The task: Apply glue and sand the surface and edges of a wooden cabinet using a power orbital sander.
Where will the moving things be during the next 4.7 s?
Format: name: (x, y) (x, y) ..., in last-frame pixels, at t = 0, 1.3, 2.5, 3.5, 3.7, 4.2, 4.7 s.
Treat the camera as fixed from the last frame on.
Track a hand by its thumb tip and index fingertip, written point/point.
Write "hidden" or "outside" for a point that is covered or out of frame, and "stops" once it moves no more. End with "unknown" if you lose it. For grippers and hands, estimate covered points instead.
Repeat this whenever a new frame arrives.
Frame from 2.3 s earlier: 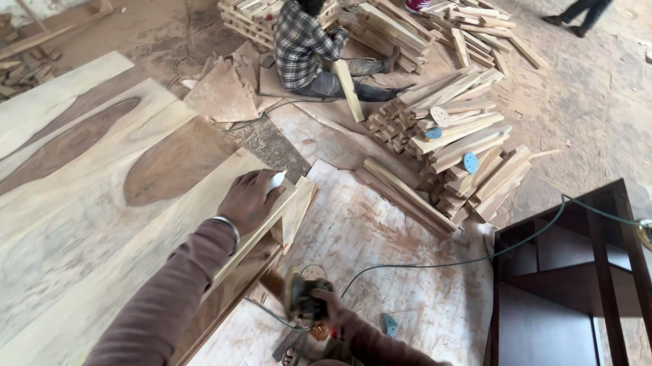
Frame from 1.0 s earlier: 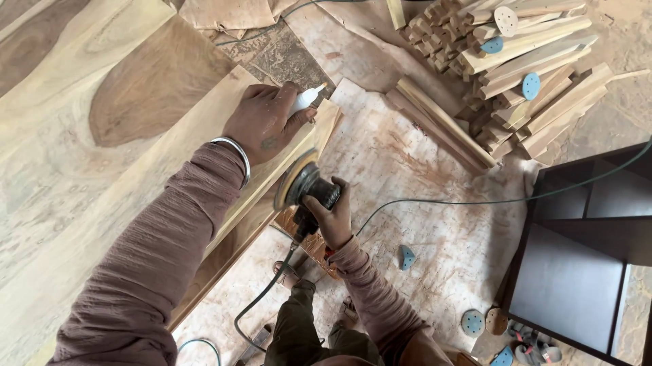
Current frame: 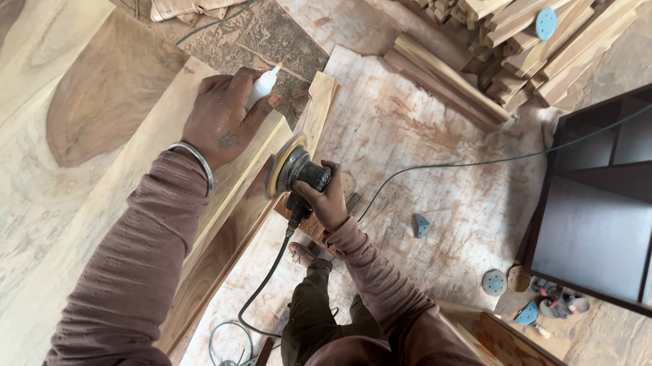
black orbital sander: (298, 172) (313, 117) (327, 182) (332, 175) (332, 176) (336, 173) (335, 164)
small white glue bottle: (263, 86) (266, 79) (275, 76) (282, 70) (282, 68) (282, 66) (280, 60)
left hand: (274, 99)/(258, 82) (271, 90)/(261, 73) (283, 89)/(268, 71) (289, 84)/(275, 67) (291, 82)/(279, 60) (290, 81)/(279, 57) (288, 75)/(279, 49)
right hand: (298, 184)/(320, 164) (333, 121)/(350, 95) (340, 173)/(342, 174) (346, 166)/(355, 167) (347, 167)/(352, 169) (351, 163)/(350, 166) (351, 156)/(354, 161)

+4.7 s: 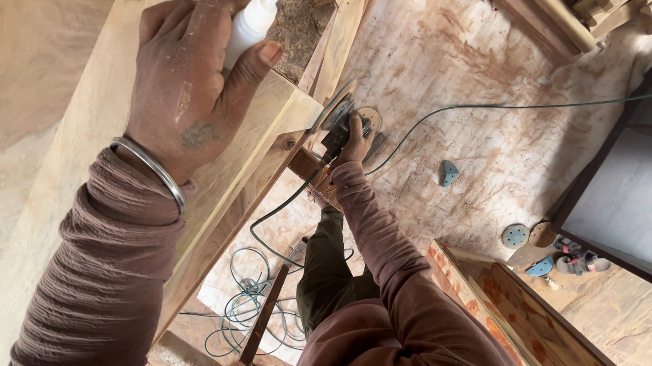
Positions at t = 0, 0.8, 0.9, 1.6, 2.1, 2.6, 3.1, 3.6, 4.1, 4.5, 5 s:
black orbital sander: (337, 121) (347, 116) (347, 117) (339, 114) (324, 121) (299, 129) (307, 156) (251, 201) (246, 186) (227, 224) hidden
small white glue bottle: (250, 27) (246, 26) (248, 24) (245, 23) (230, 28) (221, 36) (215, 45) (217, 42) (218, 38) (219, 32) (209, 34)
left hand: (264, 56)/(246, 4) (267, 54)/outside (264, 54)/outside (259, 49)/outside (249, 49)/outside (241, 54)/(226, 23) (239, 59)/(228, 41) (234, 55)/(227, 42) (239, 58)/(216, 44) (239, 50)/(218, 45) (222, 66)/(196, 21)
right hand: (357, 115)/(360, 116) (364, 107)/(360, 110) (363, 108)/(361, 113) (357, 108)/(359, 111) (338, 126)/(351, 118) (291, 162)/(341, 123) (314, 157)/(325, 147) (243, 220)/(243, 184) (227, 183)/(226, 156) (232, 242)/(216, 218) (232, 160)/(240, 137)

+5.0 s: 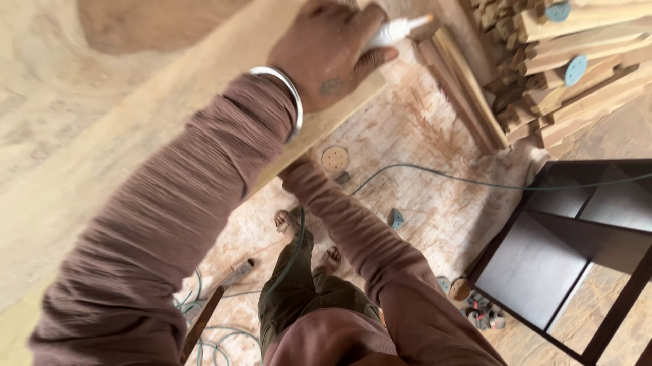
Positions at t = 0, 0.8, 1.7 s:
small white glue bottle: (392, 32) (423, 55) (316, 52)
left hand: (393, 54)/(381, 21) (420, 71)/(413, 49) (323, 74)/(300, 45)
right hand: (256, 152)/(268, 135) (255, 168)/(253, 138) unknown

